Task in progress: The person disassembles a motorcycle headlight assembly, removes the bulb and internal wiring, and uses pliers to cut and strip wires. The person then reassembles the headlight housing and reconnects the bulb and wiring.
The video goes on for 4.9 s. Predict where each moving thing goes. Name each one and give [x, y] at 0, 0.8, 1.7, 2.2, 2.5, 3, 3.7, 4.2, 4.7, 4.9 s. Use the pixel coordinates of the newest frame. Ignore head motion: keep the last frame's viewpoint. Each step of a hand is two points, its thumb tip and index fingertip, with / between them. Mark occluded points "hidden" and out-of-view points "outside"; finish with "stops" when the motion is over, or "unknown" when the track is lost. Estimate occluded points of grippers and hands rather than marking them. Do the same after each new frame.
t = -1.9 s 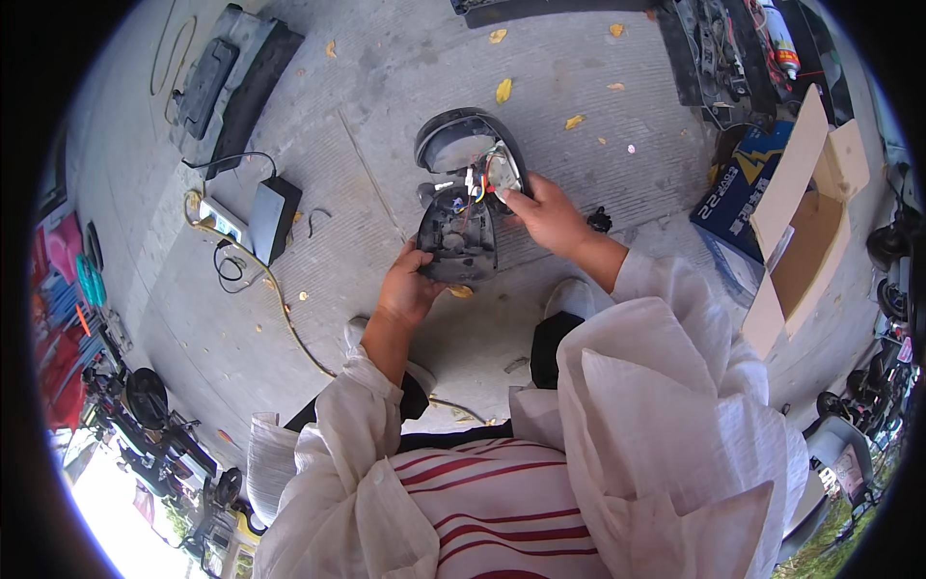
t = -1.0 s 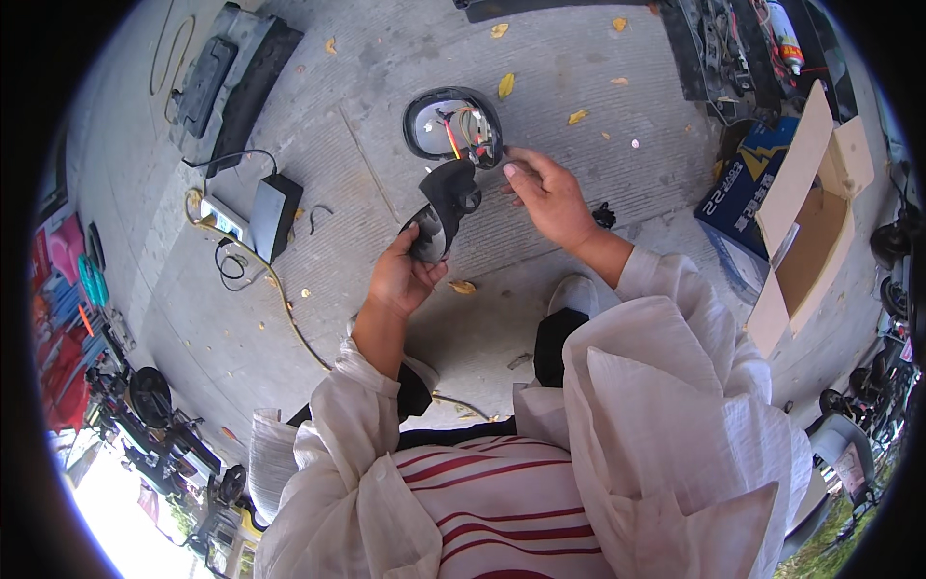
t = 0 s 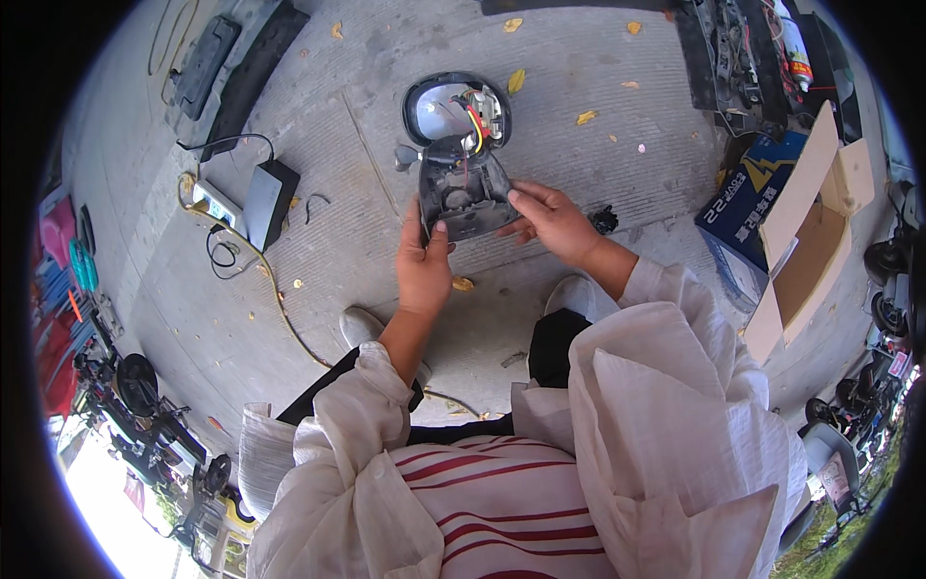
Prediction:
black motorcycle headlight assembly with wires: [462, 164] [457, 175] [461, 174] [460, 175] [460, 175] [458, 176] [458, 182] [465, 196] [461, 196] [470, 192]
left hand: [440, 224]/[418, 195] [445, 232]/[428, 201] [451, 233]/[428, 201] [449, 233]/[427, 201] [449, 233]/[428, 201] [450, 230]/[426, 201] [450, 231]/[438, 207] [469, 239]/[454, 215] [479, 242]/[449, 221] [491, 251]/[448, 225]
right hand: [510, 193]/[501, 187] [509, 208]/[497, 190] [508, 212]/[499, 186] [508, 213]/[500, 193] [507, 212]/[500, 194] [505, 216]/[496, 197] [507, 227]/[497, 206] [512, 203]/[506, 176] [501, 198]/[522, 147] [491, 174]/[515, 111]

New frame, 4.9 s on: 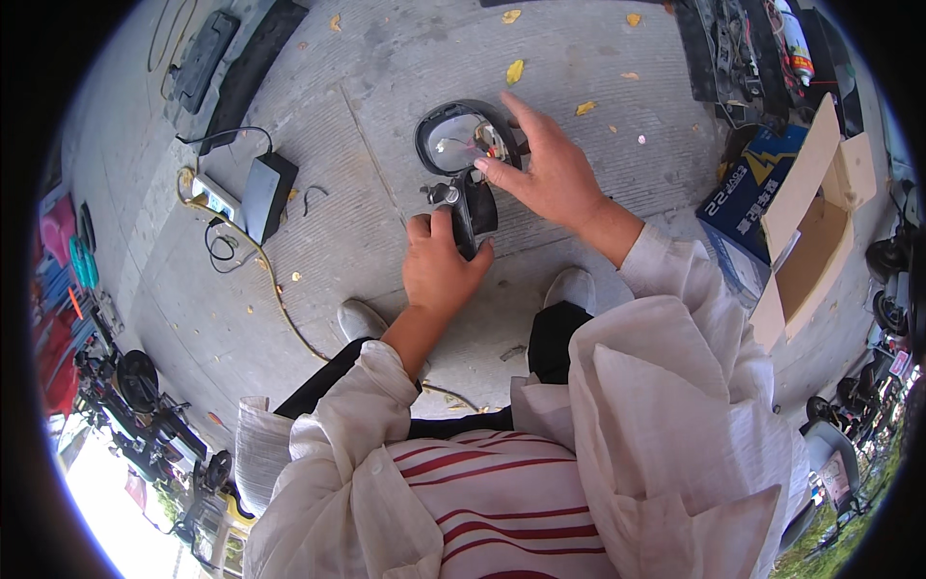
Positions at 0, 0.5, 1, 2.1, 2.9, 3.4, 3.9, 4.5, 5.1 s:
black motorcycle headlight assembly with wires: [466, 182] [498, 210] [495, 206] [490, 203] stops
left hand: [488, 242]/[445, 216] [458, 223]/[472, 232] [460, 250]/[454, 218] [441, 254]/[440, 214] [448, 246]/[447, 214] [444, 246]/[446, 213] [441, 244]/[444, 208] [431, 236]/[444, 213] [436, 248]/[444, 208]
right hand: [486, 164]/[511, 100] [554, 181]/[554, 147] [552, 191]/[547, 169] [558, 192]/[556, 155] [560, 191]/[556, 152] [554, 193]/[555, 156] [535, 201]/[545, 150] [532, 186]/[552, 154] [539, 201]/[555, 160]

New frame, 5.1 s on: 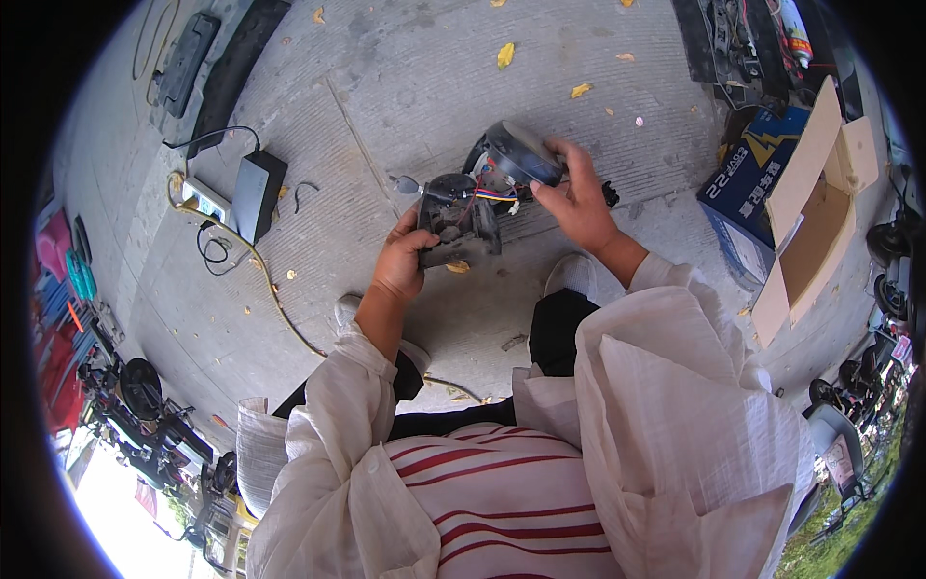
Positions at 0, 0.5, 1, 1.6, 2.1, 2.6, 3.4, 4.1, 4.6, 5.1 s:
black motorcycle headlight assembly with wires: [482, 193] [483, 189] [476, 167] [453, 178] [461, 179] [470, 185] [469, 185] [470, 182] stops
left hand: [433, 239]/[439, 198] [440, 232]/[435, 192] [466, 229]/[445, 177] [469, 238]/[502, 218] [481, 245]/[513, 225] [490, 249]/[520, 238] [494, 243]/[522, 225] [487, 243]/[526, 229] [481, 239]/[523, 227] [476, 240]/[519, 223]
right hand: [537, 187]/[553, 144] [535, 193]/[556, 153] [538, 186]/[548, 150] [537, 167]/[532, 142] [518, 204]/[510, 190] [529, 217]/[523, 202] [532, 204]/[533, 200] [543, 211]/[541, 191] [540, 201]/[531, 189] [532, 190]/[521, 170]

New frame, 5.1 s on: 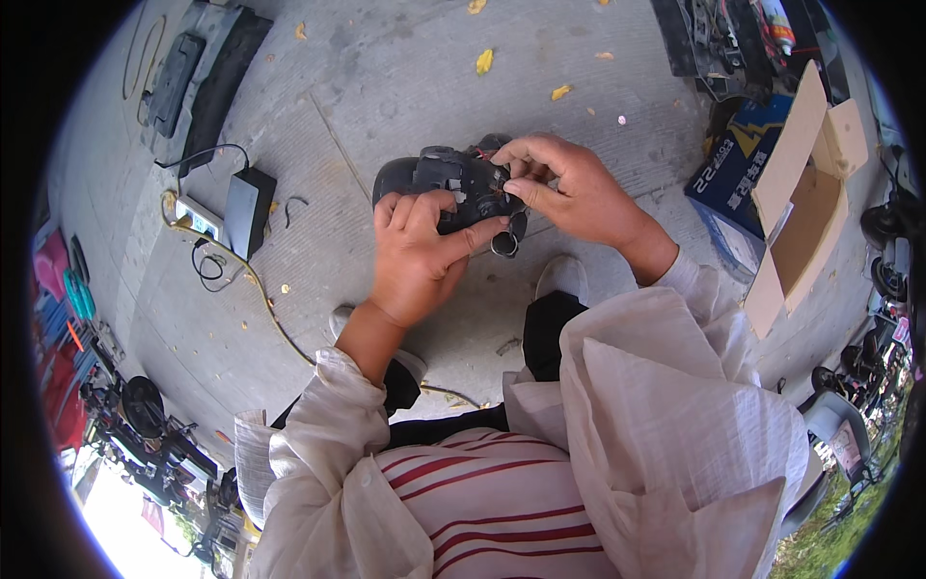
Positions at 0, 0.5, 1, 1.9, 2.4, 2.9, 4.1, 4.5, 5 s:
black motorcycle headlight assembly with wires: [451, 185] [451, 188] [450, 184] [447, 181] [448, 181] [448, 182] [437, 175] stops
left hand: [461, 247]/[502, 228] [455, 248]/[499, 232] [454, 246]/[496, 212] [458, 240]/[501, 220] [453, 245]/[501, 226] [455, 244]/[502, 228] [465, 236]/[503, 217] [463, 238]/[503, 216] [471, 240]/[510, 210]
right hand: [514, 194]/[501, 175] [521, 208]/[507, 202] [512, 180]/[508, 167] [514, 183]/[507, 177] [515, 189]/[503, 182] [513, 183]/[500, 184] [497, 199]/[515, 178] [497, 188]/[516, 174] [508, 174]/[506, 170]

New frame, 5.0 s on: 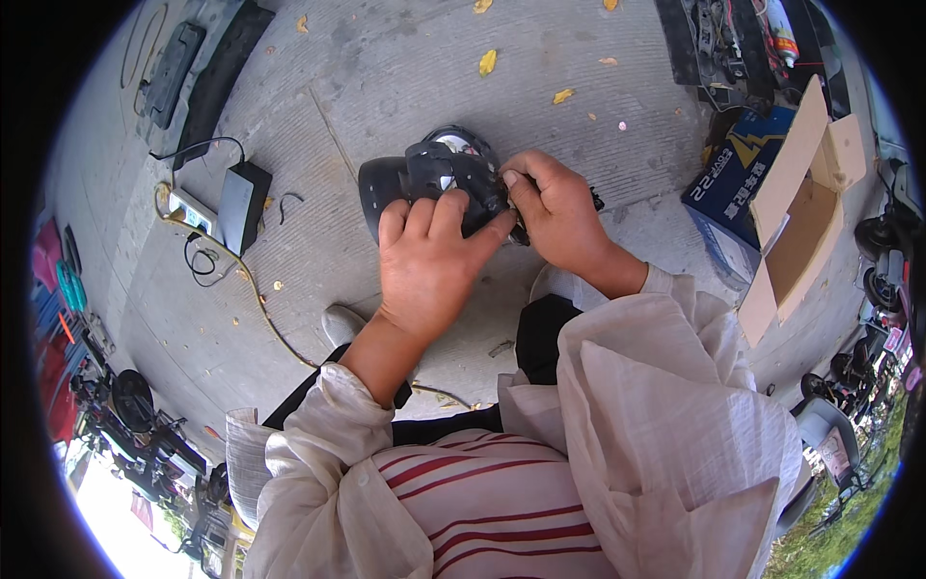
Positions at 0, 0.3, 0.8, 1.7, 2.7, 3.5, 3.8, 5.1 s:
black motorcycle headlight assembly with wires: [440, 181] [442, 181] [445, 180] [463, 194] [449, 181] [453, 193] stops
left hand: [469, 245]/[509, 216] [470, 249]/[512, 220] [462, 244]/[509, 223] [470, 256]/[488, 205] [429, 210]/[412, 160] [450, 238]/[439, 171] [463, 241]/[467, 190] [470, 256]/[475, 200]
right hand: [507, 179]/[505, 175] [513, 181]/[511, 177] [518, 188]/[506, 181] [523, 184]/[515, 176] [505, 154]/[491, 141] [483, 160]/[474, 132] [491, 189]/[488, 168] [503, 192]/[508, 179]

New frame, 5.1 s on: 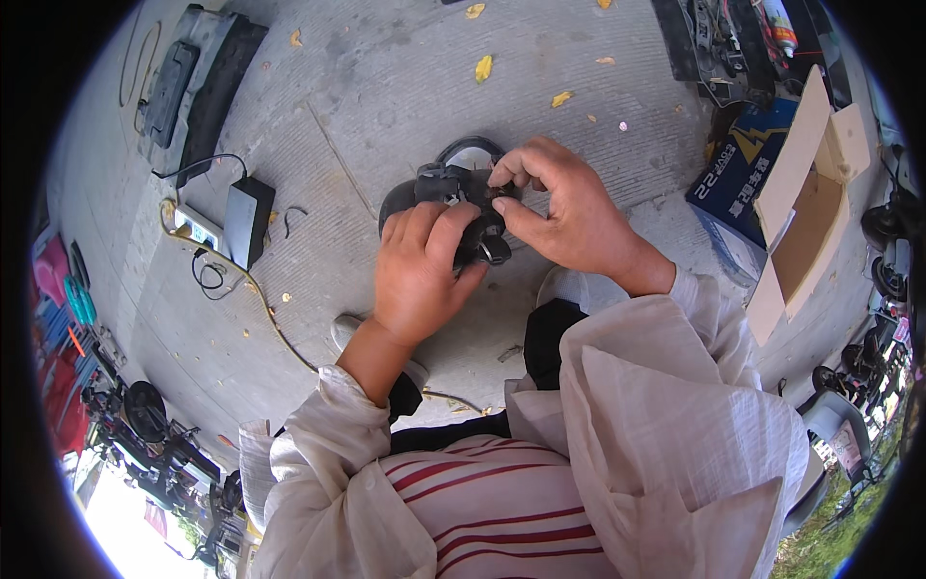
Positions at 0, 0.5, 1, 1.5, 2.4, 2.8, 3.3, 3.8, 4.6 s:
left hand: [473, 265]/[475, 210] [474, 270]/[481, 211] [475, 262]/[476, 198] [475, 276]/[489, 215] [472, 267]/[483, 198] [470, 274]/[496, 220] [466, 266]/[472, 211] [468, 261]/[479, 196] [420, 215]/[422, 175]
right hand: [504, 201]/[508, 188] [499, 205]/[505, 190] [498, 203]/[504, 192] [510, 221]/[504, 218] [516, 192]/[514, 190] [513, 190]/[514, 188] [536, 173]/[526, 160] [510, 228]/[501, 207] [487, 201]/[478, 168]

